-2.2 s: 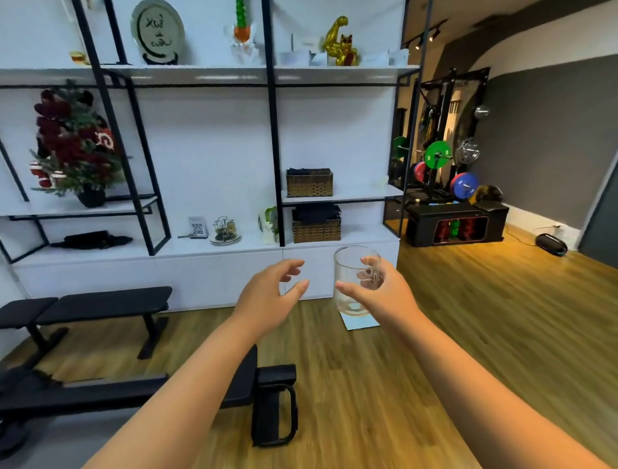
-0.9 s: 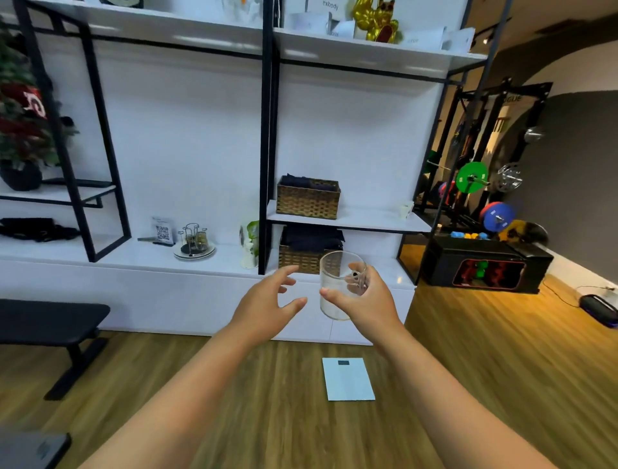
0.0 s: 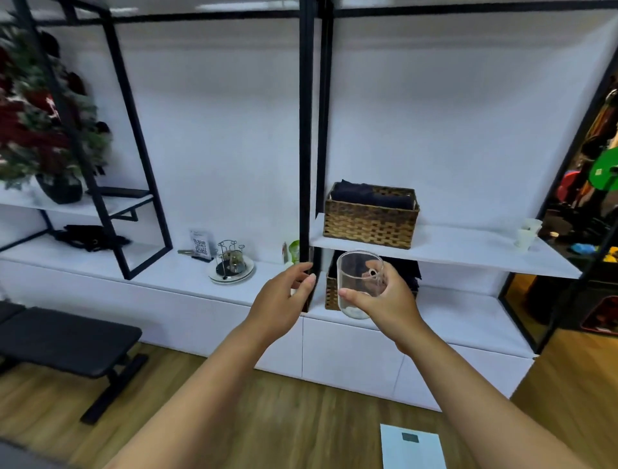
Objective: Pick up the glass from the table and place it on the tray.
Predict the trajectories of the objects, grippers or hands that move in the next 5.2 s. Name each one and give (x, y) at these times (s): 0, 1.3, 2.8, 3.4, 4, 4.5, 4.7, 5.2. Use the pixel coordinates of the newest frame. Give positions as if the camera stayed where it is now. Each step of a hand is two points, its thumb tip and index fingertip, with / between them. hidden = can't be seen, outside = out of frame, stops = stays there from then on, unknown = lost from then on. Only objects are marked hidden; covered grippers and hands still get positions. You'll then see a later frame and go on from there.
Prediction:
clear glass mug: (359, 284) (239, 222) (217, 232) (220, 248) (222, 260) stops
left hand: (313, 276)/(313, 264) (246, 215)/(232, 200) (199, 239)/(201, 238) (209, 251)/(212, 247) (212, 259)/(214, 256) (211, 261)/(214, 259) (209, 257)/(211, 254) (214, 253)/(216, 249)
right hand: (339, 293)/(363, 263) (231, 231)/(236, 216) (212, 233)/(220, 222) (216, 248)/(222, 239) (217, 262)/(221, 252) (218, 265)/(221, 254) (220, 265)/(222, 254) (215, 261)/(222, 253)

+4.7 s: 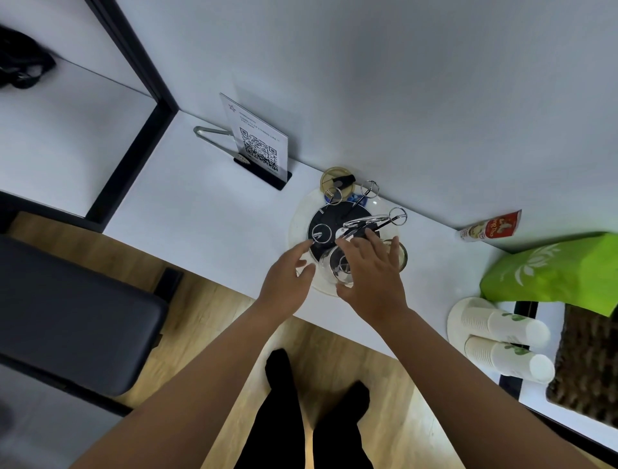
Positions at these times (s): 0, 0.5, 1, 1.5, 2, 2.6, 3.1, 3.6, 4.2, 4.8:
clear glass mug: (338, 265) (345, 265) (354, 266) (361, 268) (371, 265) (371, 265) (371, 265) (371, 265) (371, 265) hidden
left hand: (311, 261)/(311, 236) (326, 247)/(326, 220) (333, 250)/(329, 230) (338, 257)/(331, 237) (340, 265)/(334, 241) (336, 287)/(329, 250) (368, 307)/(370, 271) (510, 459)/(538, 398) unknown
right hand: (341, 288)/(344, 242) (331, 278)/(346, 240) (347, 281)/(356, 244) (352, 282)/(366, 240) (360, 290)/(373, 247) (377, 294)/(393, 254) (399, 322)/(425, 273) outside unknown

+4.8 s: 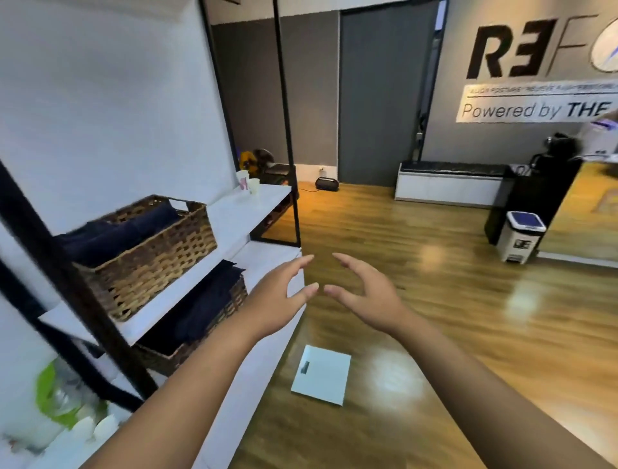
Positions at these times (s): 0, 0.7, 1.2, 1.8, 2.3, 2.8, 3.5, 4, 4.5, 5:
left hand: (320, 279)/(317, 250) (444, 238)/(452, 219) (546, 212)/(555, 201) outside outside outside unknown
right hand: (329, 283)/(337, 249) (483, 248)/(506, 228) outside outside outside outside unknown

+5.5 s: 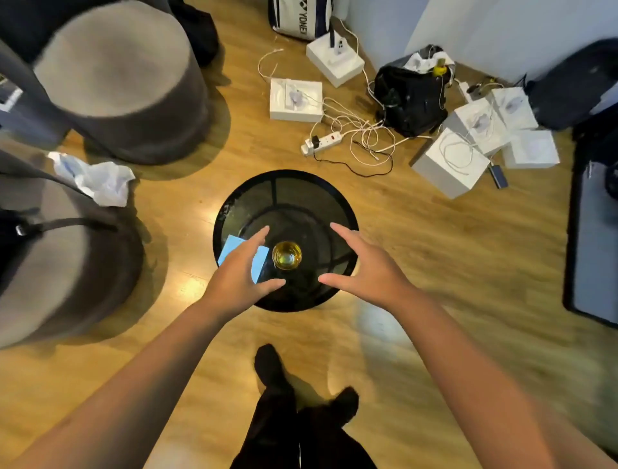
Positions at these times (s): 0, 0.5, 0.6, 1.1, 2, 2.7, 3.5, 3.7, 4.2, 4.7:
amber glass: (287, 255) (287, 255) (287, 255) (291, 258) (428, 259) outside hidden hidden hidden hidden
left hand: (286, 283)/(265, 226) (298, 271)/(279, 228) (302, 269)/(282, 227) (300, 268)/(290, 239) (443, 285)/(449, 228) unknown
right hand: (320, 276)/(332, 222) (304, 272)/(315, 233) (303, 273)/(314, 235) (309, 277)/(323, 241) (415, 289)/(439, 243) outside unknown

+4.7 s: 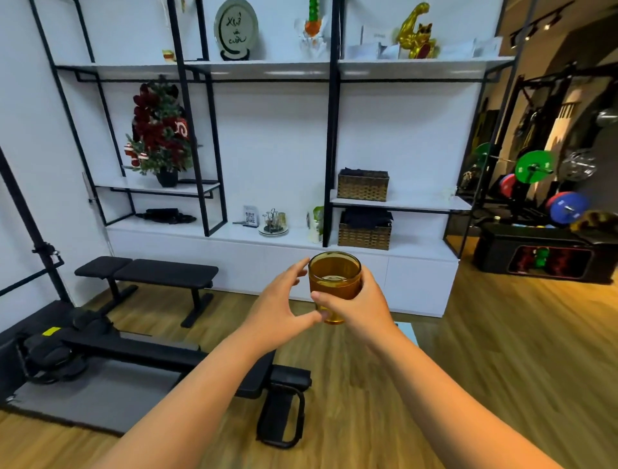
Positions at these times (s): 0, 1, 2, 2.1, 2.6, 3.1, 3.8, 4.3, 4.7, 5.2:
amber glass: (335, 285) (384, 199) (332, 184) (326, 182) (309, 181) (297, 179) (272, 182) (272, 184) (269, 186) (265, 195)
left hand: (331, 308)/(314, 253) (361, 211)/(354, 193) (335, 192)/(324, 178) (331, 190)/(320, 177) (315, 186)/(306, 176) (304, 183)/(294, 176) (277, 185)/(269, 179) (270, 180)/(265, 181) (270, 183)/(265, 184) (261, 192)/(260, 196)
right hand: (314, 291)/(338, 261) (374, 200)/(387, 191) (325, 188)/(331, 180) (320, 187)/(326, 179) (306, 185)/(308, 178) (299, 181)/(297, 177) (270, 185)/(271, 182) (269, 184)/(272, 184) (267, 190)/(269, 184) (266, 197)/(269, 194)

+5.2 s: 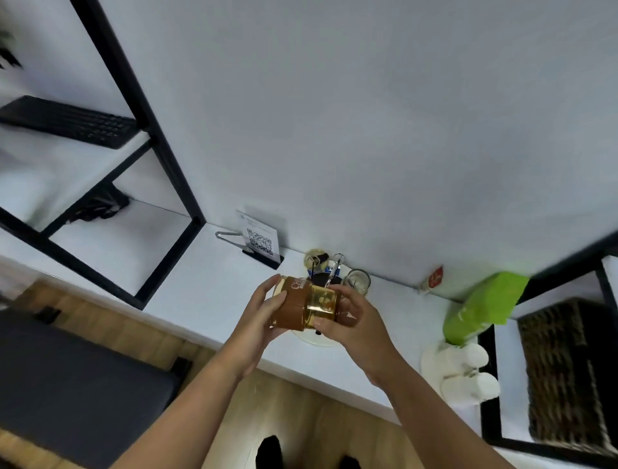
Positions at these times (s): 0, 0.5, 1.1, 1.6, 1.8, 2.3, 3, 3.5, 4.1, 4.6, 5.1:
clear glass mug: (341, 311) (341, 311) (341, 311) (341, 311) (341, 311) (341, 311) (341, 311) (341, 311) (319, 313) stops
amber glass: (305, 304) (309, 299) (313, 309) (300, 306) (304, 306) (311, 302) (311, 307) (309, 307) (300, 295) stops
wire cup rack with black base: (328, 276) (328, 276) (328, 276) (328, 276) (328, 276) (328, 276) (328, 276) (328, 276) (320, 290) stops
left hand: (287, 292)/(285, 279) (311, 334)/(298, 278) (322, 329)/(308, 289) (316, 320)/(297, 289) (320, 320)/(301, 289) (324, 317)/(308, 286) (320, 323)/(309, 291) (318, 322)/(309, 291) (303, 315)/(299, 276) stops
right hand: (312, 329)/(324, 292) (299, 315)/(319, 276) (297, 329)/(314, 283) (326, 321)/(339, 273) (329, 325)/(336, 273) (331, 326)/(332, 271) (332, 329)/(332, 273) (322, 327)/(331, 273) (302, 320)/(328, 273) (314, 334)/(330, 287) (315, 333)/(328, 295)

